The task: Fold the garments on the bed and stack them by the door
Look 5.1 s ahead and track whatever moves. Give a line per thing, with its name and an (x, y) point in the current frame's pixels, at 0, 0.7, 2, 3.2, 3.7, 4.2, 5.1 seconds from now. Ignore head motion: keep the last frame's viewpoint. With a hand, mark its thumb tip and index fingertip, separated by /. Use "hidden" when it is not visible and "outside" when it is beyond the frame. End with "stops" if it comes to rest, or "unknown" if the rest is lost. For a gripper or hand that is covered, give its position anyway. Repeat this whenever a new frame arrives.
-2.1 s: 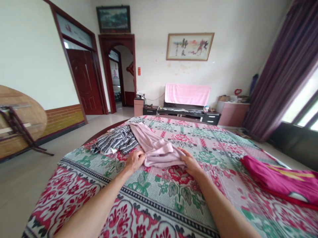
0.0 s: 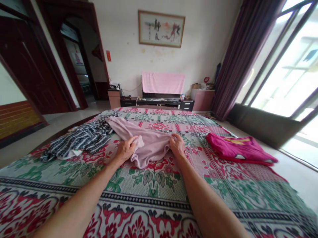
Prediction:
light pink shirt: (148, 143) (147, 140) (148, 145) (154, 148) (152, 146) (148, 149) (150, 149)
left hand: (134, 143)/(137, 137) (133, 140)/(132, 135) (130, 142)/(135, 138) (121, 144)/(128, 138) (106, 133)/(108, 131) (114, 135)/(116, 133) (137, 147)/(140, 146)
right hand: (171, 139)/(169, 133) (137, 159)/(139, 154) (166, 141)/(161, 141) (169, 142)/(168, 144) (178, 144)/(175, 145) (179, 149)/(181, 151) (168, 154)/(167, 154)

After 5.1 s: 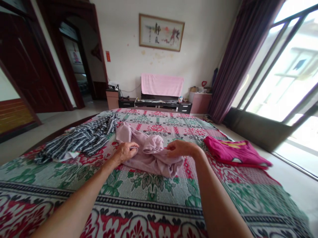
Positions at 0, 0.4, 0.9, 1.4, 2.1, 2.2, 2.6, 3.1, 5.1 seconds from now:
light pink shirt: (150, 151) (148, 157) (147, 158) (147, 158) (148, 155) (147, 155) (145, 156) (146, 149) (149, 143)
left hand: (136, 149)/(139, 148) (135, 149)/(138, 148) (135, 149)/(139, 148) (135, 149)/(139, 148) (135, 150)/(139, 149) (135, 149)/(139, 148) (135, 149)/(139, 148) (135, 149)/(138, 149) (112, 141)/(112, 139)
right hand: (167, 157)/(167, 157) (154, 152)/(155, 155) (154, 149)/(148, 146) (152, 148)/(148, 147) (168, 131)/(164, 133) (170, 132)/(168, 131) (151, 144)/(148, 144) (151, 177)/(145, 170) (189, 147)/(186, 143)

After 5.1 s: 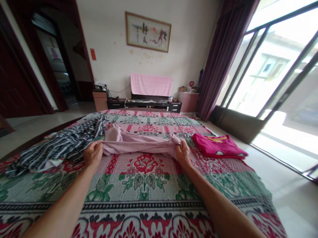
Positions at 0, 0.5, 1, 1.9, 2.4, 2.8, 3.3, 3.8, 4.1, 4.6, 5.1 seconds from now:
light pink shirt: (141, 143) (142, 144) (144, 145) stops
left hand: (101, 144)/(101, 142) (103, 144)/(104, 142) (117, 146)/(120, 142) (145, 152)/(147, 150) (146, 150)/(147, 152) (144, 148)/(144, 150) (140, 145)/(141, 150) (142, 144)/(141, 150) (141, 144)/(140, 147) (110, 128)/(107, 136) (75, 127)/(88, 126)
right hand: (178, 144)/(176, 141) (170, 149)/(166, 141) (162, 151)/(159, 148) stops

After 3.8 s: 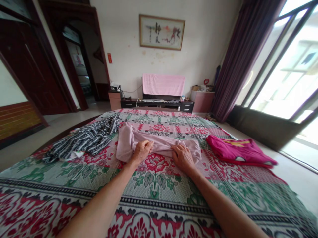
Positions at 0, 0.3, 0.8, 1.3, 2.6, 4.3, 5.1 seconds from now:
left hand: (153, 143)/(151, 149) (152, 143)/(151, 146) (123, 126)/(121, 133) (94, 124)/(105, 123) (118, 139)/(118, 139) unknown
right hand: (173, 152)/(170, 149) (173, 152)/(170, 149) (173, 152)/(170, 149) (173, 152)/(170, 149) (173, 151)/(171, 149) (155, 164)/(152, 161) (125, 193)/(123, 193)

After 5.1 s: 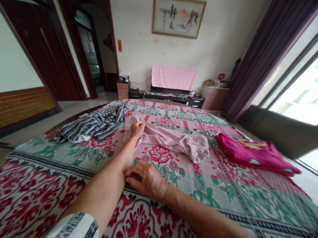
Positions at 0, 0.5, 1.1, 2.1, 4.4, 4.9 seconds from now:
light pink shirt: (167, 138) (167, 138) (162, 136) (161, 137) (163, 132) (165, 130)
left hand: (144, 124)/(145, 127) (143, 124)/(144, 126) (143, 123)/(144, 125) (147, 131)/(147, 130) (131, 129)/(129, 130) (129, 120)/(130, 121)
right hand: (128, 180)/(126, 179) (140, 163)/(139, 166) (179, 127)/(180, 134) (173, 140)/(172, 142) (202, 135)/(199, 132) (198, 131)/(195, 129)

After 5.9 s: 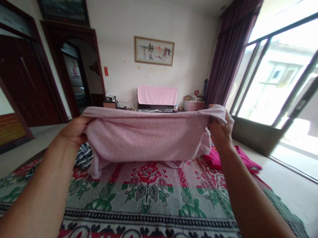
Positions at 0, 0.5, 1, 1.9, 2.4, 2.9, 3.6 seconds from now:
light pink shirt: (151, 137) (148, 118) (153, 139) (151, 145) (152, 147) (148, 147) (149, 153)
right hand: (212, 111)/(206, 109) (205, 80)/(202, 80) (189, 131)/(185, 131) (192, 154)/(188, 155) (199, 157)/(196, 158) (180, 163)/(182, 164) (185, 151)/(188, 155)

